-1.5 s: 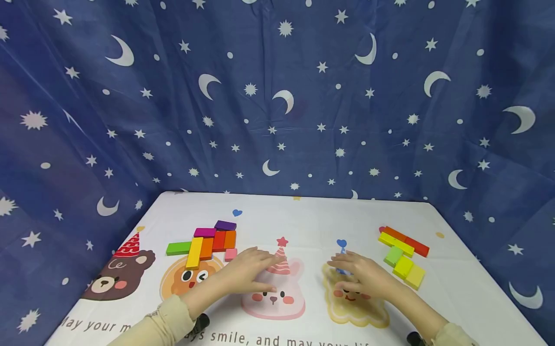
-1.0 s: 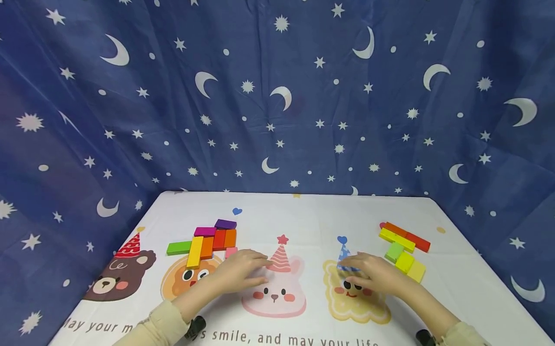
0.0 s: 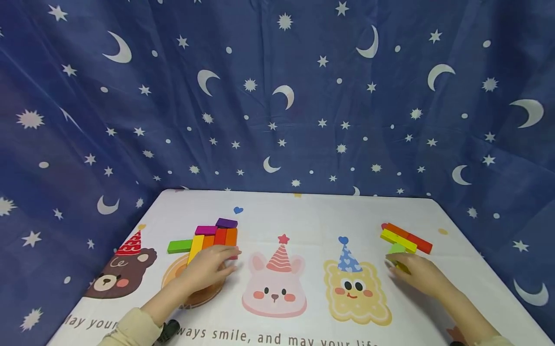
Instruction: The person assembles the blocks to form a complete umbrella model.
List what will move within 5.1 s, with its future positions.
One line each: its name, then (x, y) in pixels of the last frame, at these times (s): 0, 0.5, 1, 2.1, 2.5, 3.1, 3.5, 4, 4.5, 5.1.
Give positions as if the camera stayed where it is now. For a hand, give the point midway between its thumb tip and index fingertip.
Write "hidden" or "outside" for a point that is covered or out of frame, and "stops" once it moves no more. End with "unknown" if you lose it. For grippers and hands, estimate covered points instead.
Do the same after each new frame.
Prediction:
light green rectangular block: (396, 250) (396, 250) (396, 250) (395, 253) (396, 253) (396, 253) (396, 253) (395, 252) (388, 250) (381, 252)
left hand: (237, 260) (229, 245) (233, 238) (235, 247) (235, 249) (233, 251) (235, 250) (233, 245) (232, 239) (233, 238)
right hand: (387, 266) (398, 261) (395, 253) (398, 256) (398, 255) (398, 256) (399, 256) (398, 255) (389, 252) (380, 253)

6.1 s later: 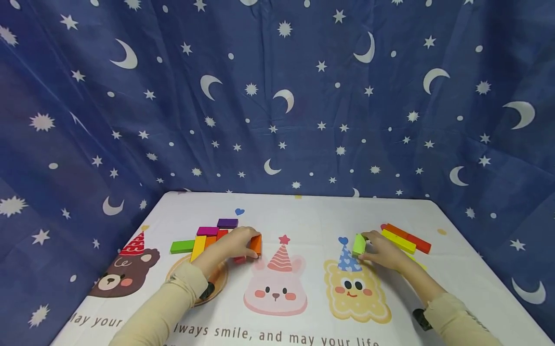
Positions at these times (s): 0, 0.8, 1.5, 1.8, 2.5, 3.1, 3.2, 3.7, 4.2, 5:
orange rectangular block: (256, 245) (281, 270) (302, 289) stops
light green rectangular block: (359, 245) (344, 242) (329, 247) (319, 252) (305, 258) stops
left hand: (259, 246) (283, 273) (306, 295) (305, 295) (300, 297) (301, 296) (302, 296) (303, 283) stops
right hand: (358, 246) (343, 243) (329, 247) (318, 251) (304, 257) (303, 261) (303, 260) (306, 259) (311, 257) (348, 252)

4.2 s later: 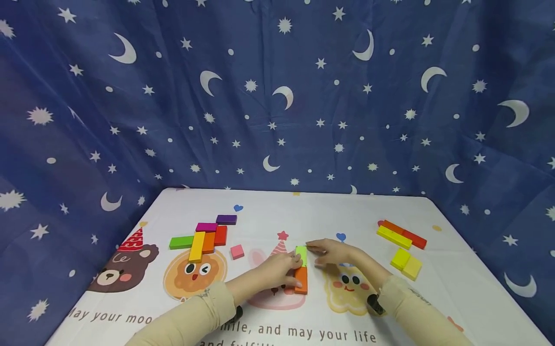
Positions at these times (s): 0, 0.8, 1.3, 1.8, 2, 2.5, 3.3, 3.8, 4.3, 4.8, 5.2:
pale yellow rectangular block: (413, 268) (413, 268) (413, 268) (413, 268) (413, 268) (413, 269) (393, 261) (370, 260) (345, 273) (327, 292) (315, 300)
right hand: (309, 252) (346, 248) (379, 253) (408, 263) (411, 268) (414, 272) (394, 263) (372, 262) (347, 274) (327, 290) (316, 299)

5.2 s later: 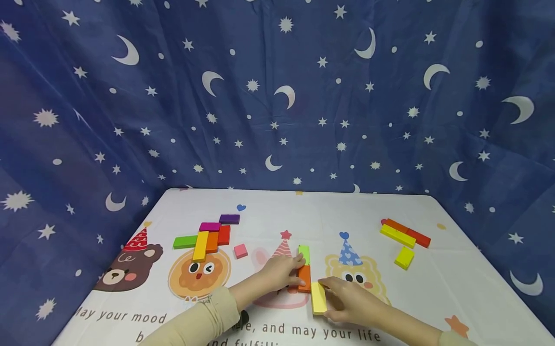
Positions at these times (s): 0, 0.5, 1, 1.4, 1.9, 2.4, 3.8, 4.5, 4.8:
pale yellow rectangular block: (318, 298) (309, 308) stops
right hand: (319, 297) (309, 308) (304, 308) (303, 306) (304, 307) (304, 307) (305, 308) (306, 307) (310, 303)

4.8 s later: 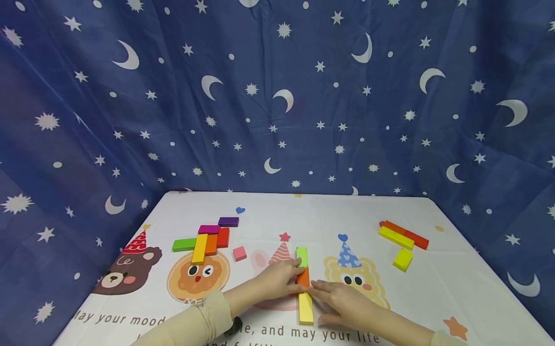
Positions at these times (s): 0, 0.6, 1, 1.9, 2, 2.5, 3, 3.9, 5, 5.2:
right hand: (309, 305) (331, 293) (345, 281) (379, 266) (381, 264) (385, 259) (359, 270) (311, 329) (304, 306) (304, 306)

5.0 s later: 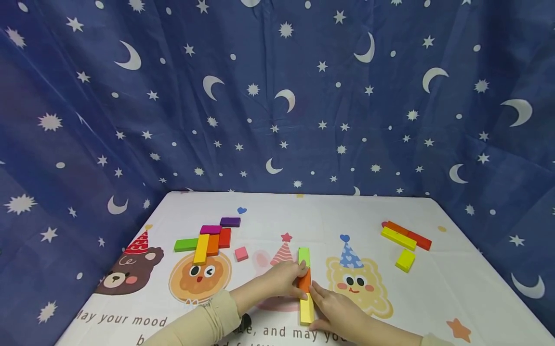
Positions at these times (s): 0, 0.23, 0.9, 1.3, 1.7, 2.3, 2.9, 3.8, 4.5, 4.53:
left hand: (308, 283) (308, 283) (307, 284) (307, 284) (307, 282) (307, 281) (307, 276) stops
right hand: (306, 307) (306, 306) (306, 306) (307, 302) (329, 277) (318, 290) (304, 305) (304, 303) stops

